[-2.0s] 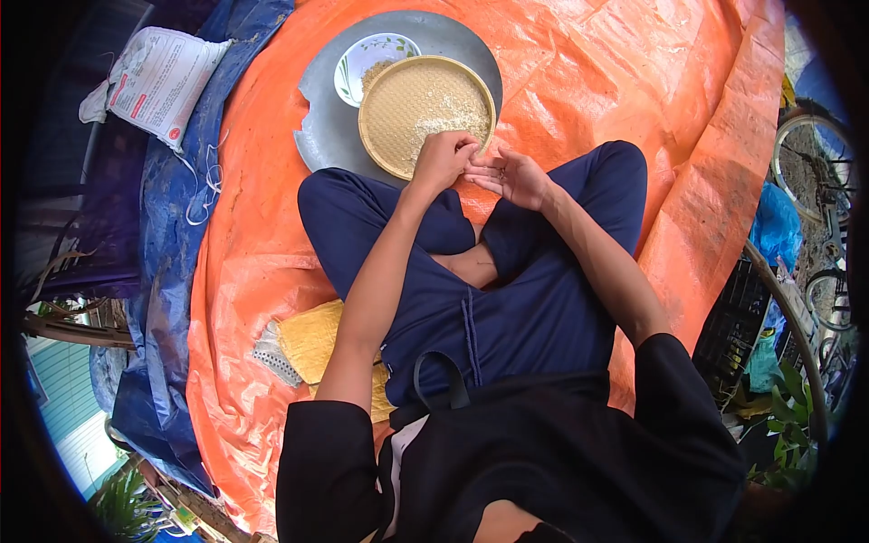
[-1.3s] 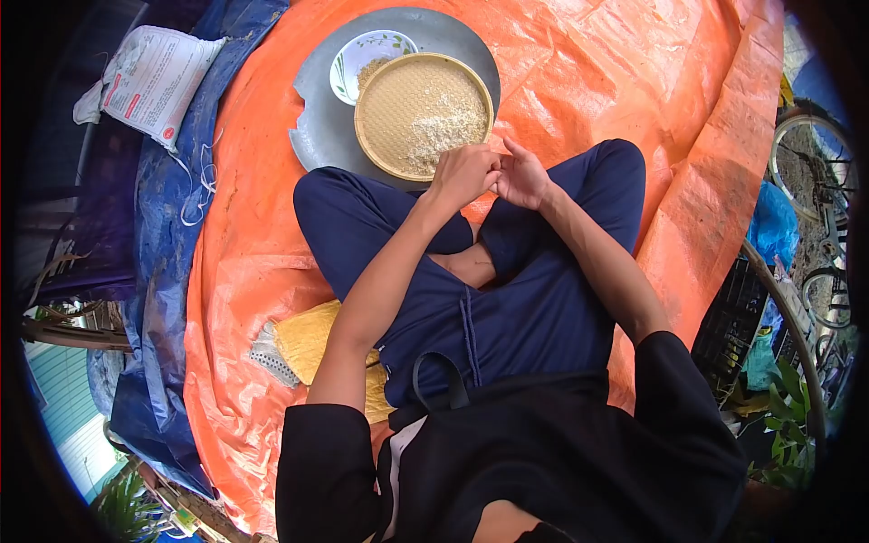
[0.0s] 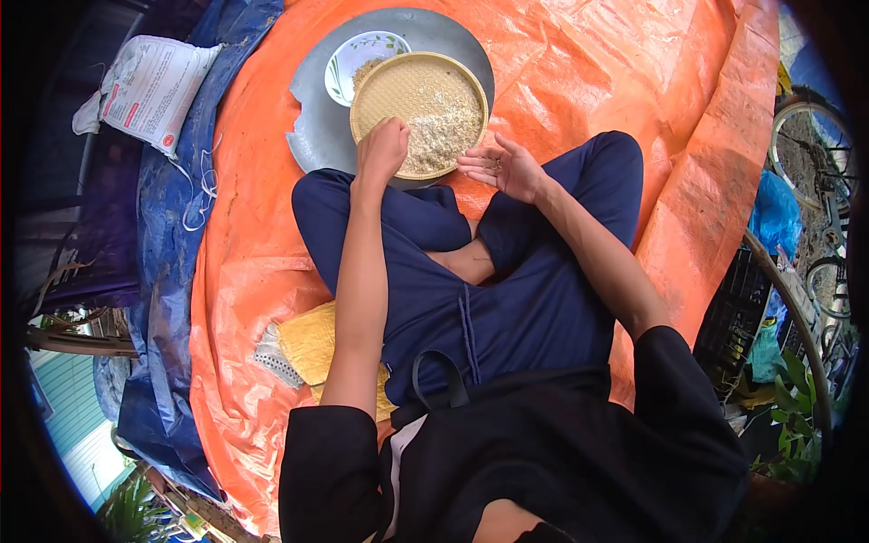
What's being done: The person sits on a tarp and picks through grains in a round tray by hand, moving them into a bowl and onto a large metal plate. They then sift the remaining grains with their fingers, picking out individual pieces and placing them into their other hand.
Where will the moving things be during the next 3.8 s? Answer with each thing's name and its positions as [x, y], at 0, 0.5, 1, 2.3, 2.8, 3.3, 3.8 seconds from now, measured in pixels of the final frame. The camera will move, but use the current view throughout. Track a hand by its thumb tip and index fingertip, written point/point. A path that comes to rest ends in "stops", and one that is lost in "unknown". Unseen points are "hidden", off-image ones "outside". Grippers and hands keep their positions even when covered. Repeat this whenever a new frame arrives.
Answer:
left hand: [407, 129]/[401, 131] [427, 160]/[420, 150] [428, 161]/[426, 153] [434, 132]/[435, 126] [423, 157]/[415, 155] [430, 155]/[427, 151] [424, 153]/[416, 154]

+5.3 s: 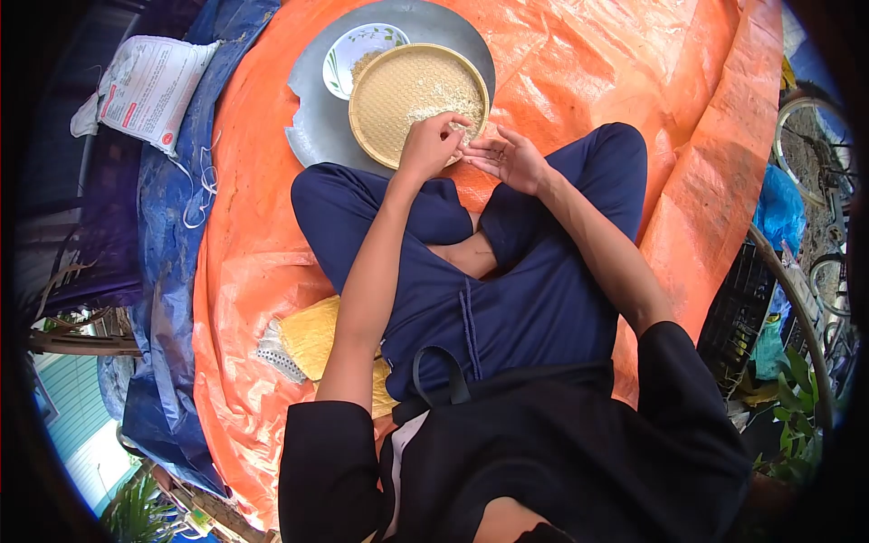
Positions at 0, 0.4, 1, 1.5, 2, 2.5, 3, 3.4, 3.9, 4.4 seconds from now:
left hand: [462, 135]/[467, 126] [468, 136]/[466, 132] [483, 151]/[480, 145] [411, 121]/[403, 124] [399, 92]/[422, 82] [423, 110]/[425, 82] [435, 116]/[430, 85] [424, 103]/[425, 89] [408, 126]/[400, 119] [447, 150]/[436, 138]

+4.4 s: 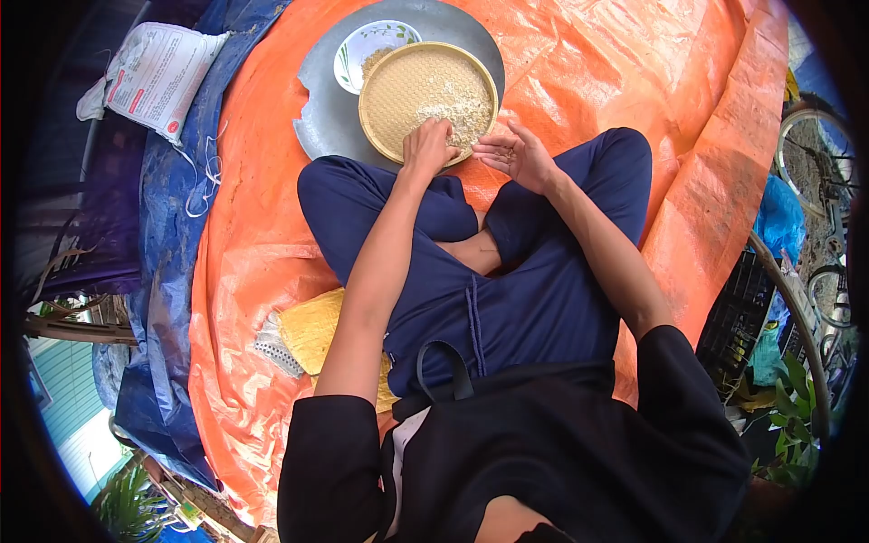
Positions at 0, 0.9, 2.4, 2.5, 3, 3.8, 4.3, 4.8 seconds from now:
left hand: [455, 148]/[445, 135] [444, 121]/[442, 110] [442, 127]/[438, 126] [441, 127]/[438, 127] [433, 124]/[432, 123] [440, 125]/[437, 123] [436, 116]/[433, 112] [486, 129]/[480, 116]

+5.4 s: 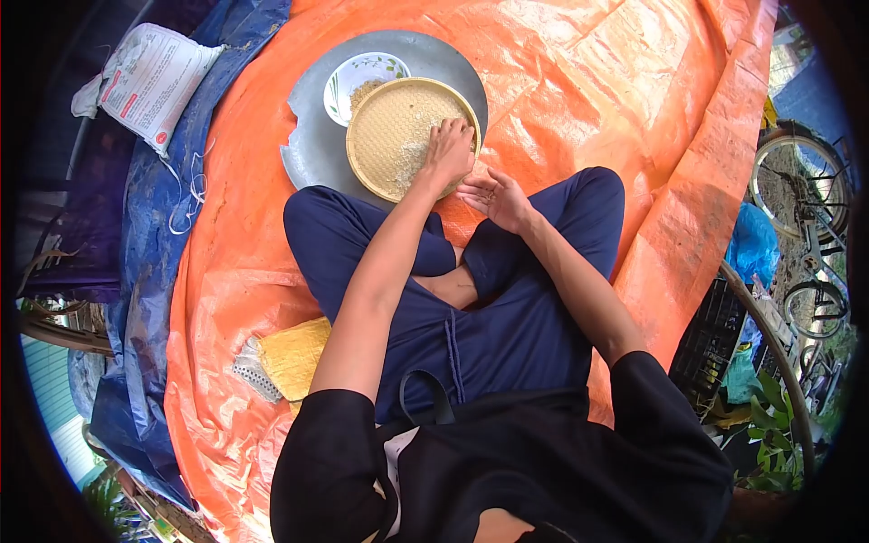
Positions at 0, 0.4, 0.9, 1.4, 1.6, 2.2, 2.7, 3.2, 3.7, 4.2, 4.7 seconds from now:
round woven bamboo tray: [413, 140] [413, 140] [413, 140] [413, 140] [414, 134] [401, 120] [393, 116] [416, 146] stops
left hand: [468, 151]/[471, 133] [462, 161]/[462, 161] [459, 173]/[457, 161] [454, 189]/[452, 181] [453, 180]/[451, 176] [421, 164]/[423, 159] [423, 169]/[427, 164] [447, 200]/[451, 192] [424, 171]/[419, 166] [424, 178]/[418, 177] [421, 175]/[417, 173]
right hand: [492, 167]/[464, 182] [489, 165]/[462, 182] [491, 162]/[464, 178] [516, 157]/[490, 164] [515, 157]/[490, 164] [515, 157]/[487, 164] [516, 156]/[487, 164] [514, 157]/[486, 166] [507, 159]/[480, 171] [496, 163]/[472, 177] [495, 164]/[472, 178]

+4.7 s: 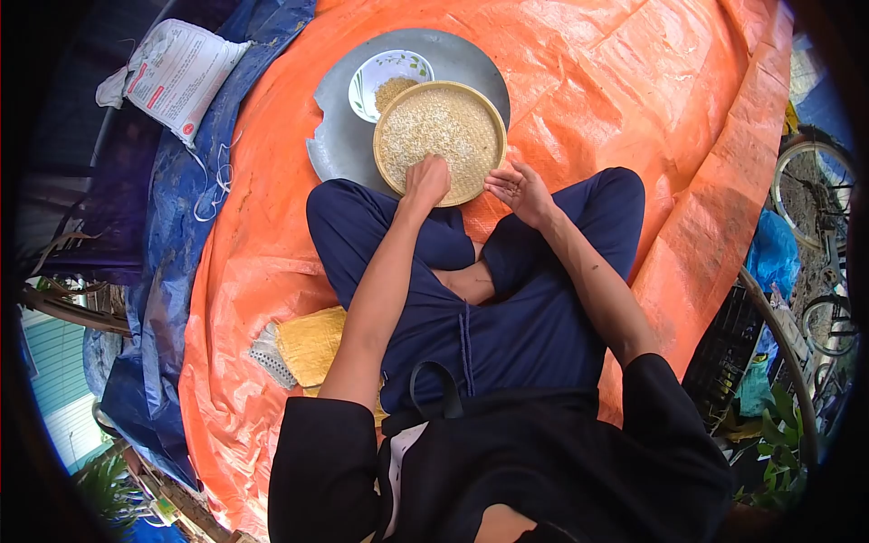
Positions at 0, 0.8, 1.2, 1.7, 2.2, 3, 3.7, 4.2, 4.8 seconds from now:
left hand: [443, 170]/[439, 168] [461, 165]/[459, 162] [452, 166]/[450, 164] [453, 171]/[449, 168] [455, 168]/[451, 166] [450, 160]/[452, 155] [456, 166]/[457, 164] [456, 165]/[456, 165] [456, 173]/[456, 171]

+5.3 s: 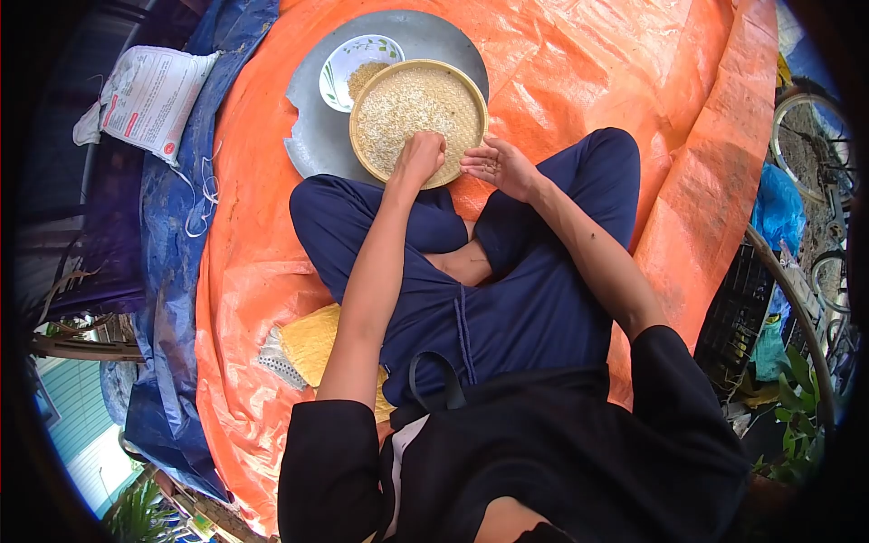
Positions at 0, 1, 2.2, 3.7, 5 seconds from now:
left hand: [439, 152]/[441, 147] [472, 157]/[471, 153] [456, 142]/[451, 143] [389, 166]/[388, 162] [404, 163]/[396, 162]

